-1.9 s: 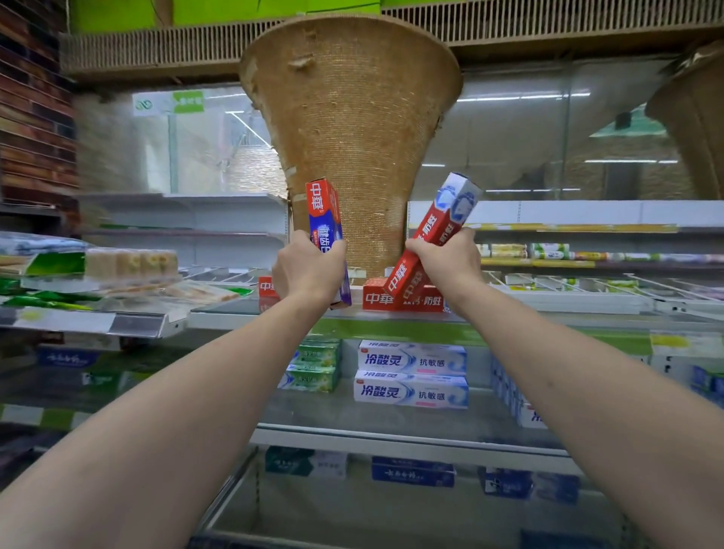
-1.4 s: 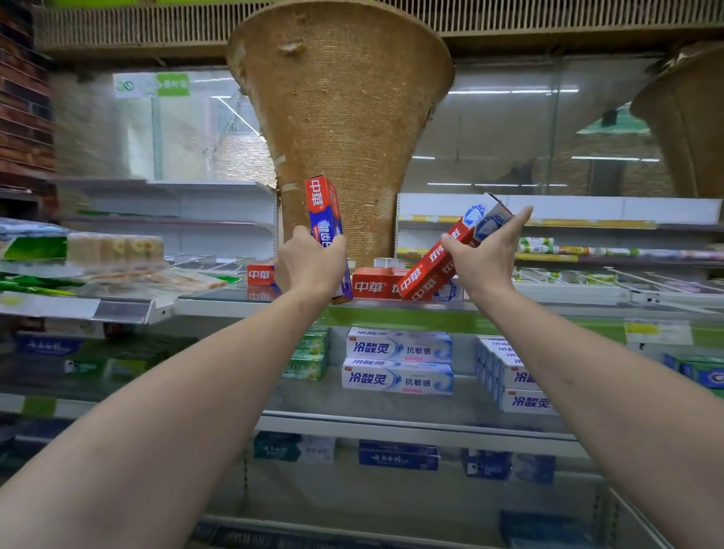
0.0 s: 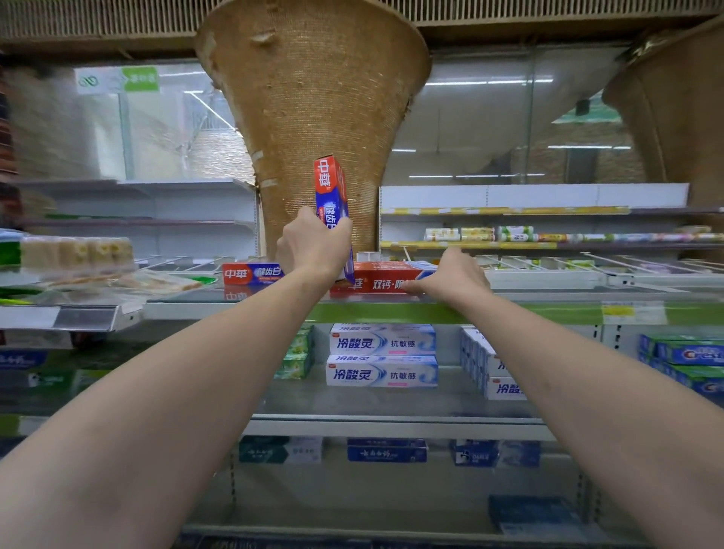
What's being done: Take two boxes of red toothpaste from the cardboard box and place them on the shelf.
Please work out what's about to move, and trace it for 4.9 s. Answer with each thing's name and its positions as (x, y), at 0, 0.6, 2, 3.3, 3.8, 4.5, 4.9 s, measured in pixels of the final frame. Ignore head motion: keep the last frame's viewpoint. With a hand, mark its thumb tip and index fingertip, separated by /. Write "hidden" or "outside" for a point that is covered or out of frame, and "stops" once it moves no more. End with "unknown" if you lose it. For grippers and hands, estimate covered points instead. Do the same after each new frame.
blue and red toothpaste box: (334, 221) (424, 200) (538, 276) (547, 270) (547, 270) hidden hidden
left hand: (344, 212)/(320, 221) (430, 190)/(408, 199) (503, 279)/(515, 268) (505, 248)/(487, 249) (440, 229)/(419, 227) (44, 372)/(29, 354) outside
right hand: (396, 283)/(445, 267) (480, 224)/(506, 234) (557, 232)/(567, 244) (544, 238)/(551, 240) (453, 241)/(455, 235) (82, 375)/(97, 347) outside

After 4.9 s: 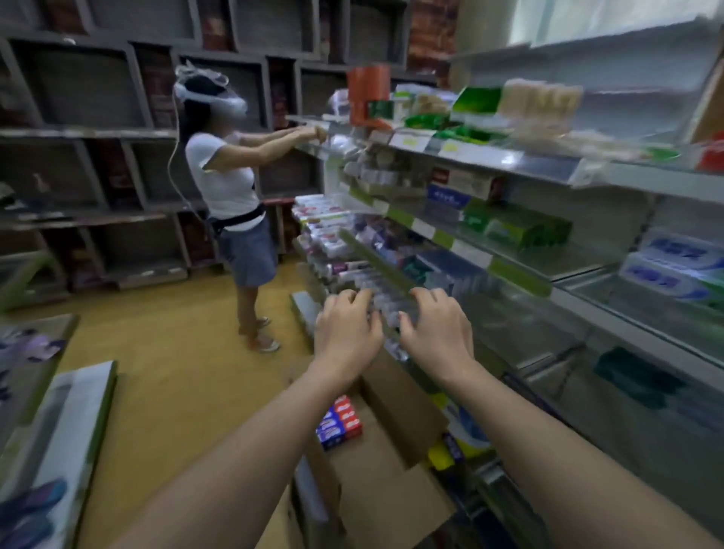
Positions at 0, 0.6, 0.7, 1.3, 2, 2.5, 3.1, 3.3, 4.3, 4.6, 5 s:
blue and red toothpaste box: (339, 436) (339, 436) (339, 436) (339, 436) (338, 448) (347, 452) (332, 400) (322, 364) (457, 186) (691, 149) hidden
blue and red toothpaste box: (336, 426) (336, 426) (336, 426) (336, 426) (329, 425) (337, 424) (347, 360) (350, 329) (529, 171) outside hidden
left hand: (373, 314)/(369, 302) (344, 396)/(338, 389) (344, 398)/(340, 394) (343, 432)/(334, 416) (340, 444)/(337, 434) (350, 446)/(343, 443) (338, 393)/(324, 396) (327, 357)/(315, 365) (465, 187)/(442, 184) outside/(674, 144) unknown
right hand: (402, 311)/(412, 292) (372, 387)/(375, 381) (369, 386)/(372, 381) (349, 410)/(348, 404) (341, 426)/(337, 415) (348, 421)/(346, 414) (351, 368)/(361, 367) (351, 339)/(364, 340) (523, 191)/(551, 193) outside unknown

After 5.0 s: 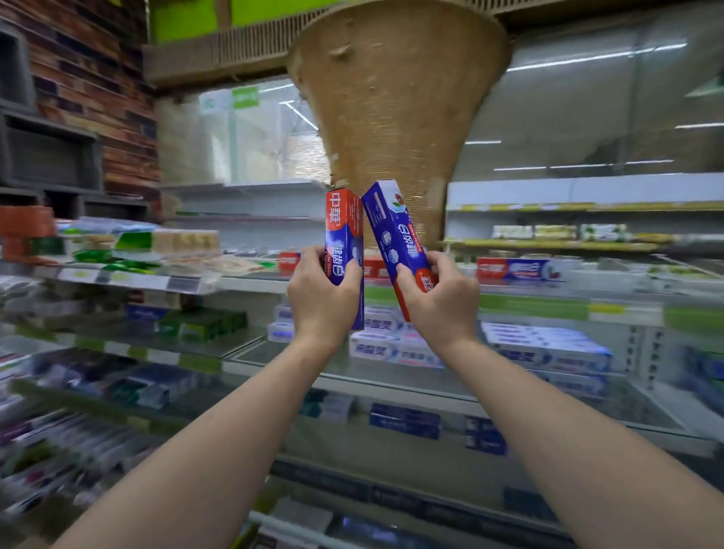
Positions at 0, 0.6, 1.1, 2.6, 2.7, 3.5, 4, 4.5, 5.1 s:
blue and red toothpaste box: (345, 257) (479, 231) (465, 209) (491, 203) (492, 204) (479, 206) (478, 215) (512, 245) (535, 252)
blue and red toothpaste box: (399, 248) (580, 226) (518, 255) (561, 240) (566, 241) (543, 255) (541, 253) (559, 252) (559, 252)
left hand: (352, 257)/(334, 255) (491, 230)/(468, 227) (476, 204)/(458, 205) (507, 198)/(485, 199) (508, 198)/(487, 199) (496, 199)/(475, 200) (496, 209)/(474, 207) (505, 261)/(511, 226) (547, 269)/(536, 244)
right hand: (401, 265)/(418, 260) (552, 245)/(574, 238) (550, 275)/(551, 255) (574, 212)/(607, 203) (578, 222)/(595, 207) (537, 268)/(548, 260) (531, 268)/(545, 260) (565, 245)/(577, 249) (580, 251)/(593, 258)

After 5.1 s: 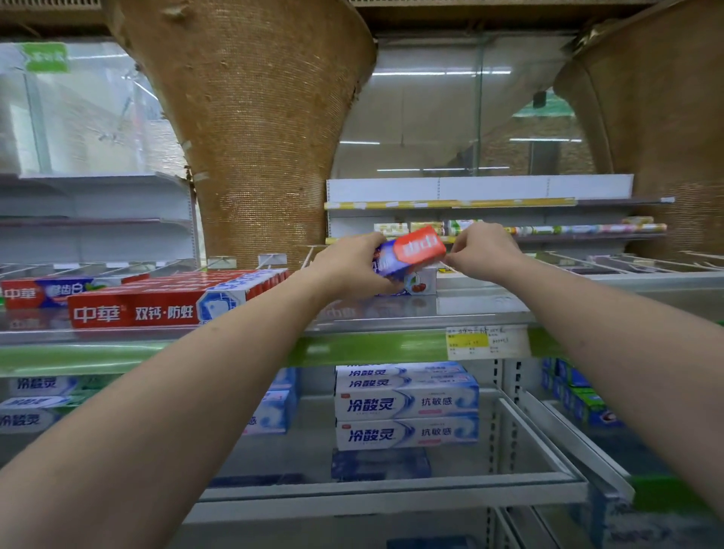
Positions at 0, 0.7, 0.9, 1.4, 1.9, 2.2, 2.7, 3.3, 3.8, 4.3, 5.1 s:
blue and red toothpaste box: (394, 258) (372, 243) (363, 249) (382, 277) (384, 284) (384, 283) (369, 280) stops
left hand: (402, 282)/(390, 249) (381, 208)/(333, 191) (365, 216)/(328, 198) (376, 266)/(342, 261) (380, 283)/(350, 274) (379, 282)/(351, 277) (352, 237)/(321, 247) outside outside unknown
right hand: (441, 255)/(456, 263) (442, 255)/(455, 263) (440, 252)/(452, 260) (453, 251)/(465, 261) (451, 247)/(458, 253) (445, 247)/(454, 255) (389, 239)/(397, 246) (39, 268)/(70, 273) outside outside outside

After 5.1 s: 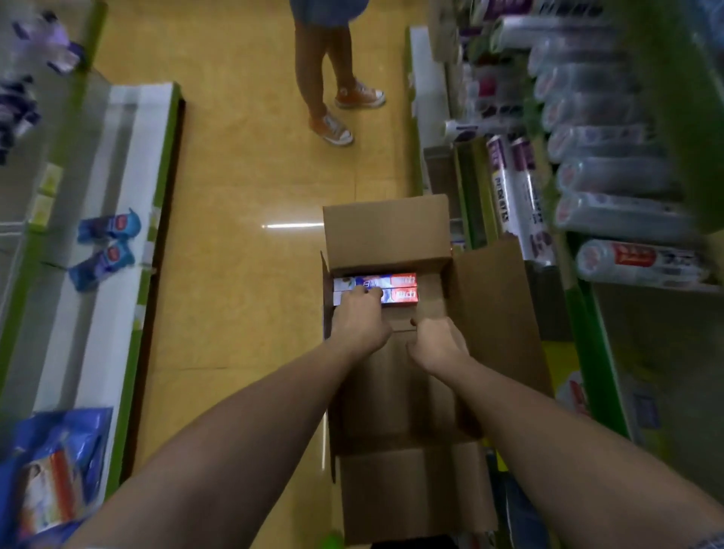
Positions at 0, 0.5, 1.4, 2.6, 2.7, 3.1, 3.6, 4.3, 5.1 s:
blue and red toothpaste box: (380, 297) (377, 294) (397, 325) (586, 449) outside hidden hidden hidden hidden
blue and red toothpaste box: (376, 282) (376, 279) (382, 286) (406, 320) (469, 409) hidden hidden hidden hidden
left hand: (383, 317)/(375, 288) (369, 288)/(367, 268) (376, 300)/(369, 277) (383, 409)/(329, 316) unknown
right hand: (415, 338)/(413, 325) (396, 312)/(389, 286) (410, 333)/(410, 315) outside/(636, 527) unknown

